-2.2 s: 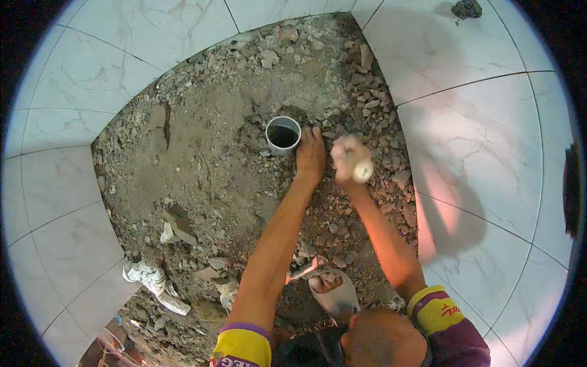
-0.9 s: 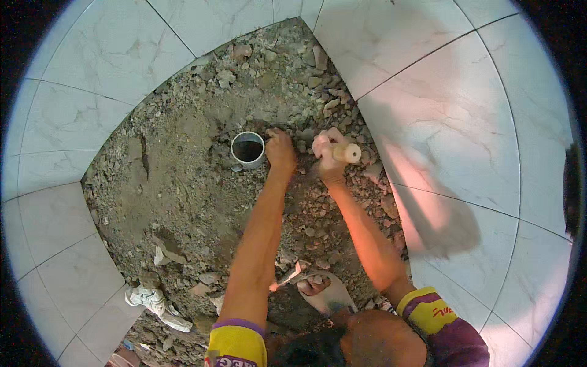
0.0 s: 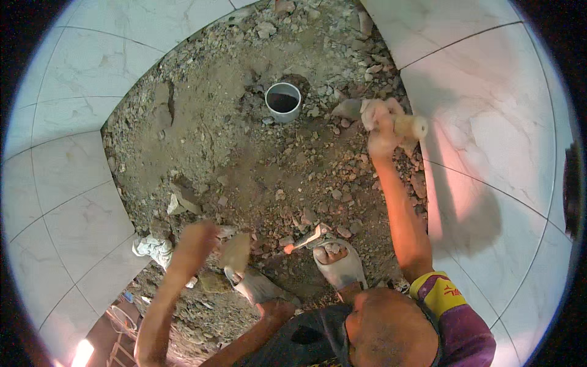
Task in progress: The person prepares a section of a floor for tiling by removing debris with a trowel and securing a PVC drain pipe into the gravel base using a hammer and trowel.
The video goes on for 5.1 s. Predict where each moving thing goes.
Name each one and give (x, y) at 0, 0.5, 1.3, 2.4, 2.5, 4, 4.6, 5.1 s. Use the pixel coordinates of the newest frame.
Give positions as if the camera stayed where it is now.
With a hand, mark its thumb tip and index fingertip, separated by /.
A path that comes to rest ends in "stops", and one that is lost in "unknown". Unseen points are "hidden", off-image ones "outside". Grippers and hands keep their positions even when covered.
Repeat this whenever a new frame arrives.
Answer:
trowel with wooden handle: (378, 117) (366, 122) (324, 59) (332, 79) (337, 81) (341, 87) (341, 119) (344, 148)
tan chunk of rubble: (236, 252) (215, 252) (185, 251) stops
left hand: (214, 236)/(217, 226) (295, 163)/(296, 149) (330, 104)/(309, 85) (291, 131)/(287, 124) (289, 132)/(285, 125) (264, 124)/(259, 116) (282, 122)/(279, 122) (294, 127)/(292, 125)
right hand: (373, 106)/(370, 110) (366, 117)/(365, 127) (323, 49)/(322, 57) (327, 74)/(333, 84) (333, 76)/(339, 88) (393, 59)/(375, 74) (344, 108)/(341, 122) (356, 144)/(349, 151)

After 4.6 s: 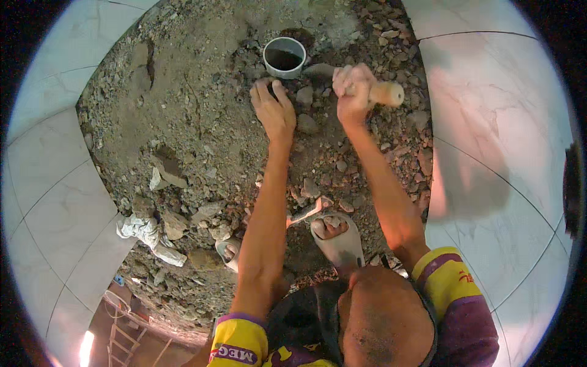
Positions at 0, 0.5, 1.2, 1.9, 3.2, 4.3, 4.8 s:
trowel with wooden handle: (350, 83) (356, 117) (365, 81) (366, 64) (370, 42) (362, 40) (369, 38)
left hand: (276, 81)/(272, 81) (291, 87)/(288, 85) (232, 133)/(234, 123) (307, 95)/(306, 79) (322, 95)/(315, 76) (315, 84)/(307, 83) (317, 87)/(313, 85)
right hand: (356, 70)/(349, 86) (372, 114)/(361, 121) (373, 62)/(375, 78) (357, 47)/(362, 69) (371, 24)/(368, 38) (355, 20)/(356, 36) (361, 20)/(363, 38)

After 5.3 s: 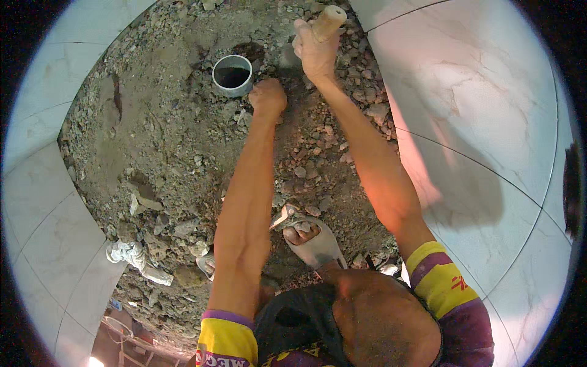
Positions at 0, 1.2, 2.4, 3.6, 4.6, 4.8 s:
trowel with wooden handle: (312, 40) (311, 41) (340, 47) (337, 57) (306, 77) (305, 72)
left hand: (279, 100)/(273, 92) (268, 101)/(269, 95) (276, 97)/(256, 85) (209, 182)/(190, 161) (270, 106)/(269, 97) (271, 106)/(267, 96)
right hand: (298, 22)/(304, 33) (293, 24)/(299, 38) (342, 21)/(345, 41) (356, 21)/(352, 42) (306, 55)/(309, 71) (302, 47)/(304, 63)

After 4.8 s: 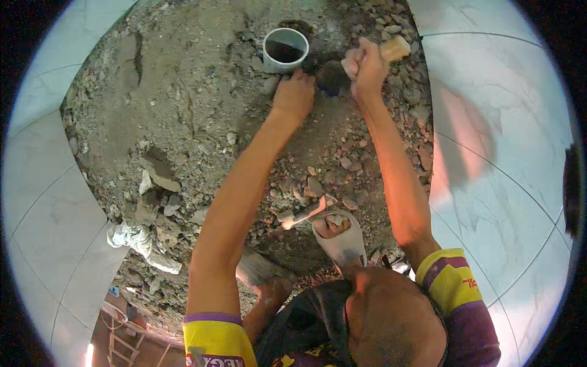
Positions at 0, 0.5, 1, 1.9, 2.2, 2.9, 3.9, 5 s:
trowel with wooden handle: (361, 63) (360, 55) (394, 62) (318, 90) (355, 94) (175, 195) (151, 239) (314, 114)
left hand: (311, 92)/(307, 81) (322, 95)/(306, 88) (307, 100)/(303, 101) (266, 81)/(262, 82) (298, 86)/(294, 84) (154, 191)/(162, 187) (113, 210)/(138, 220) (207, 140)/(205, 130)
right hand: (362, 38)/(361, 54) (353, 29)/(359, 46) (390, 39)/(388, 55) (310, 77)/(309, 87) (376, 77)/(366, 91) (183, 174)/(185, 115) (249, 90)/(265, 68) (321, 132)/(320, 104)

